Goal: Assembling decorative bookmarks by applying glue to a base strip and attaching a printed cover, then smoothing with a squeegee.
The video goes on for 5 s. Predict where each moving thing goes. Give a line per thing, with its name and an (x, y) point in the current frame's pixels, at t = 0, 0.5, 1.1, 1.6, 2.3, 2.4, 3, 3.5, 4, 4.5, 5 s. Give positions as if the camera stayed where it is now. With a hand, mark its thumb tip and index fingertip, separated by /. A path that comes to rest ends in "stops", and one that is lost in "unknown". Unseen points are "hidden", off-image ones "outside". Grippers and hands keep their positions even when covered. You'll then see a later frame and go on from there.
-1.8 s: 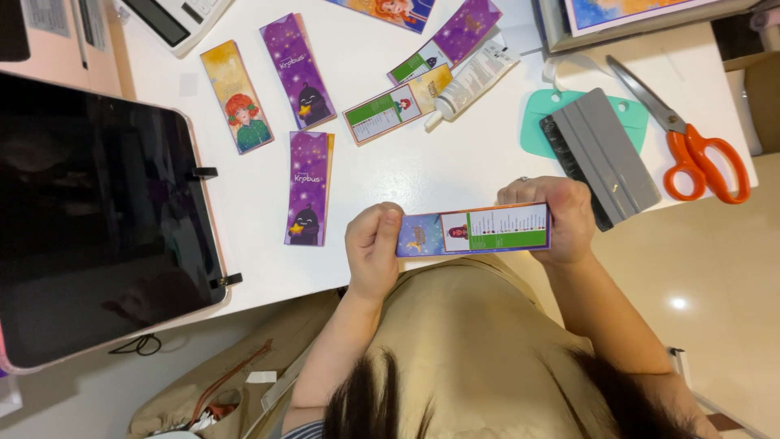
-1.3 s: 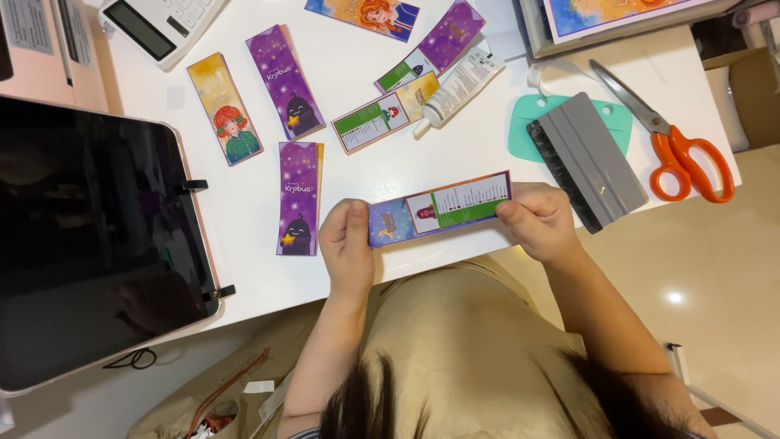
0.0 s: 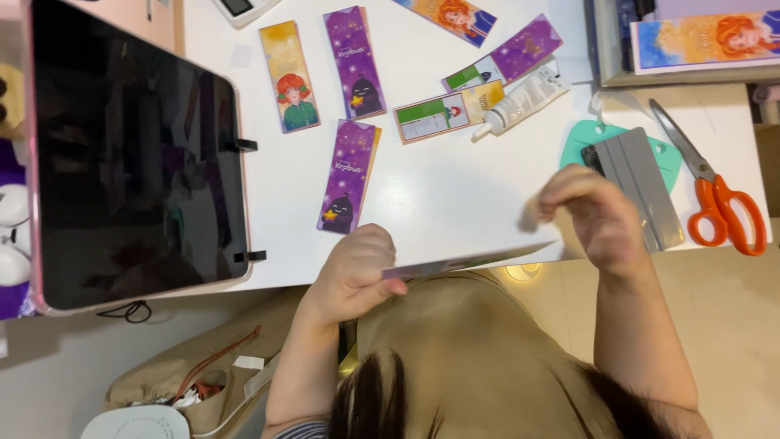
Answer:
blue bookmark with pink-haired character: (466, 261) (461, 250) (302, 219) (345, 179) (466, 201) (467, 196) (451, 193) (446, 197) (458, 193) (467, 195) (466, 189)
gray squeegee with black felt edge: (639, 185) (639, 185) (639, 185) (639, 185) (629, 186) (633, 186) (488, 181) (478, 178) (587, 191) (641, 154) (641, 154)
teal plastic scraper: (595, 144) (595, 144) (595, 144) (595, 144) (595, 144) (595, 144) (595, 144) (595, 144) (595, 144) (611, 144) (620, 158)
left hand: (402, 285)/(380, 291) (355, 282)/(310, 285) (349, 262)/(322, 191) (360, 228)/(354, 195) (431, 202)/(442, 196) (432, 192)/(447, 173) (437, 251)/(417, 217) (431, 245)/(412, 218) (424, 244)/(417, 223) (427, 235)/(420, 193) (420, 228)/(418, 212)
right hand: (624, 248)/(550, 202) (517, 251)/(495, 232) (360, 284)/(347, 182) (371, 223)/(364, 170) (602, 202)/(670, 163) (608, 206)/(678, 167) (484, 200)/(494, 132) (469, 192)/(469, 141) (576, 207)/(597, 139) (605, 174)/(636, 123) (608, 176)/(640, 141)

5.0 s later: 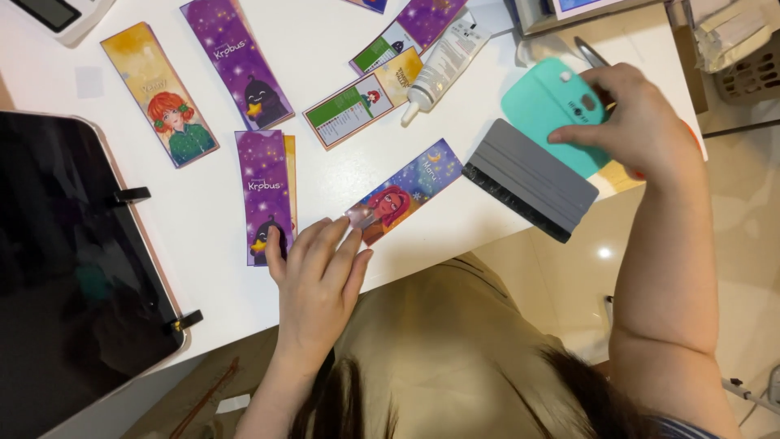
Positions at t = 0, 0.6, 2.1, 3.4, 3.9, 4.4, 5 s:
blue bookmark with pink-haired character: (405, 191) (406, 185) (414, 183) (421, 165) (410, 185) (397, 195) (432, 169)
teal plastic scraper: (558, 116) (503, 169) (485, 119) (389, 191) (464, 135) (418, 170) (390, 204)
left hand: (365, 249)/(358, 233) (365, 255)/(357, 239) (387, 265)/(378, 234) (392, 265)/(380, 231) (390, 263)/(379, 229) (388, 261)/(379, 229) (378, 266)/(370, 240)
right hand: (550, 139)/(574, 93) (504, 175)/(521, 150) (479, 129)/(478, 72) (387, 204)/(375, 155) (458, 144)/(454, 88) (415, 180)/(400, 139) (383, 215)/(369, 172)

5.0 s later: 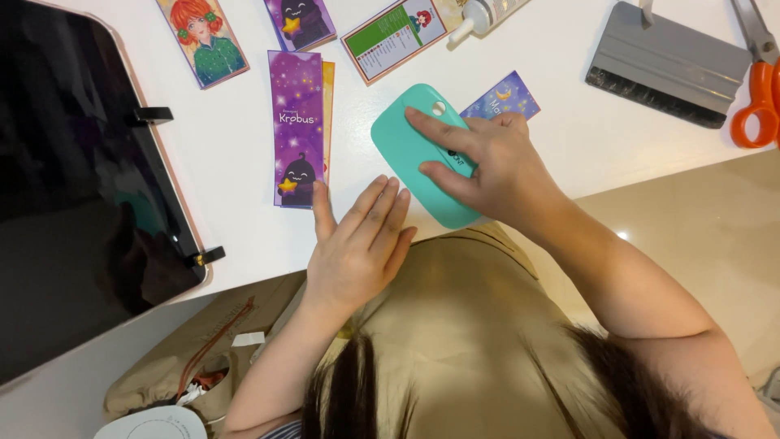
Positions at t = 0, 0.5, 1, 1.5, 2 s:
blue bookmark with pink-haired character: (485, 119) (482, 143) (494, 151) (506, 156) (505, 159)
teal plastic scraper: (433, 155) (598, 99) (644, 76) (662, 70) (662, 70)
left hand: (410, 222)/(406, 193) (450, 211)/(423, 150) (453, 193)/(445, 122) (444, 191)/(448, 142) (435, 190)/(450, 158)
right hand: (421, 167)/(411, 117) (588, 107)/(617, 33) (623, 86)/(669, 20) (552, 140)/(554, 133) (570, 132)/(574, 139)

